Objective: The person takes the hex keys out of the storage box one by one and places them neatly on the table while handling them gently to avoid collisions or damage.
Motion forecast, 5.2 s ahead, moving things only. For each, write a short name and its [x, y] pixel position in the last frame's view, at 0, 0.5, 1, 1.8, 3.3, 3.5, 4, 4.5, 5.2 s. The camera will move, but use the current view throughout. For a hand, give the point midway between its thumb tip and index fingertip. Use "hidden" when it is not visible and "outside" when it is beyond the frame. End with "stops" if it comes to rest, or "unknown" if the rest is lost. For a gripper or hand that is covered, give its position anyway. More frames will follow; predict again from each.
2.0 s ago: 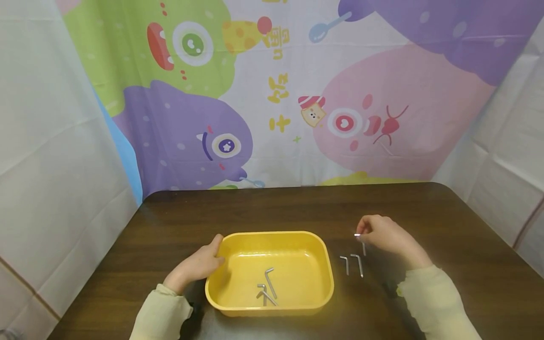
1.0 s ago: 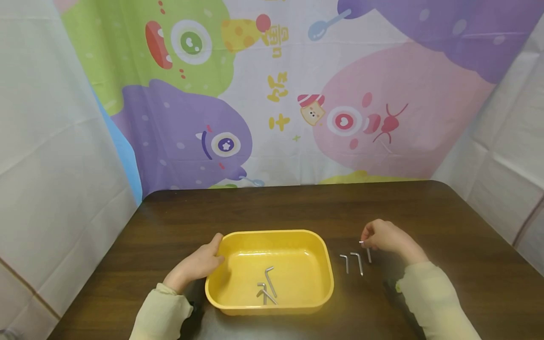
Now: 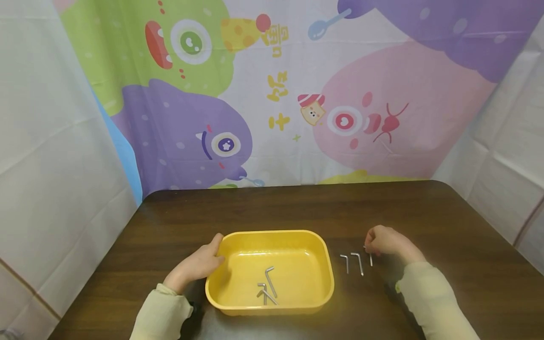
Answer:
right hand: [360, 245] [361, 246] [361, 245] [362, 239] [326, 235] [323, 237] [314, 243] [302, 250] [285, 260]

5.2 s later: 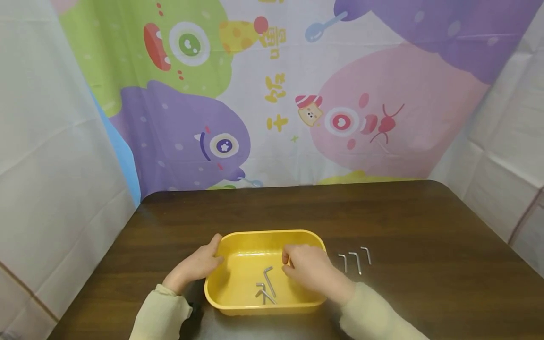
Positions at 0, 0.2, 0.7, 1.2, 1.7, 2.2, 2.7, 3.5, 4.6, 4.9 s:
right hand: [283, 260] [279, 264] [271, 271] [271, 275] [272, 279] [275, 279] [275, 279] [277, 277] [280, 273] [282, 275]

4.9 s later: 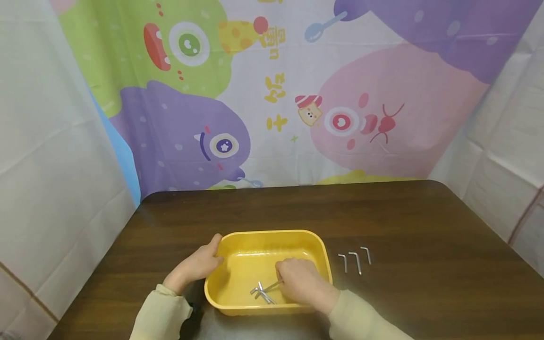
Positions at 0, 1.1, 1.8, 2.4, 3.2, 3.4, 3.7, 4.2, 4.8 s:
long silver hex key: [269, 287] [269, 290] [269, 282] [279, 274] [286, 263] [289, 260] [293, 258] [301, 252] [312, 248]
right hand: [282, 275] [274, 281] [276, 277] [278, 267] [284, 257] [285, 253] [288, 254] [296, 250] [306, 243]

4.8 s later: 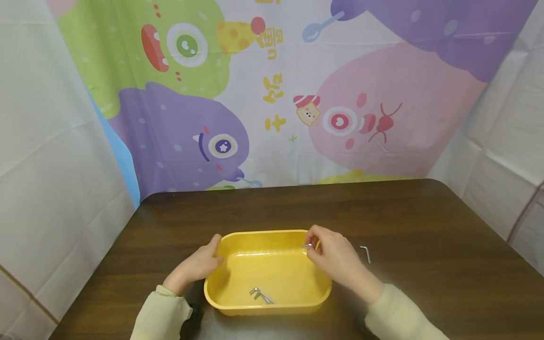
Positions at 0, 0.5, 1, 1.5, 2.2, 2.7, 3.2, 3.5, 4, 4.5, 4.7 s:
long silver hex key: [311, 247] [324, 249] [340, 242] [352, 243] [366, 247] [372, 250] [375, 252] stops
right hand: [305, 243] [316, 236] [330, 228] [342, 229] [355, 234] [361, 236] [364, 238] stops

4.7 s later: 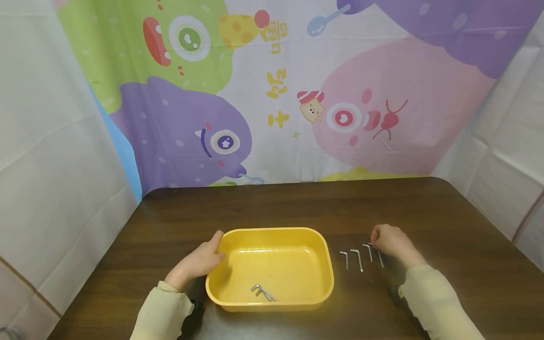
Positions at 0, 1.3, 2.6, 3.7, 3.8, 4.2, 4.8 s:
right hand: [368, 240] [367, 236] [341, 232] [315, 236] [310, 237] [290, 243] [272, 263]

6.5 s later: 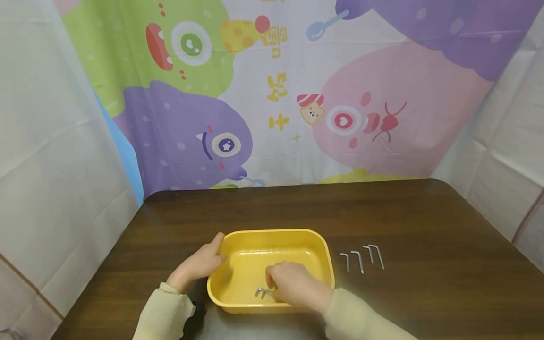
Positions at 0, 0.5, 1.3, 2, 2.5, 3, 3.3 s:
thin silver hex key: [268, 293] [271, 292] [271, 285] [282, 268] [291, 255] [301, 247] [307, 243]
right hand: [272, 284] [275, 283] [272, 276] [284, 264] [291, 253] [299, 245] [305, 242]

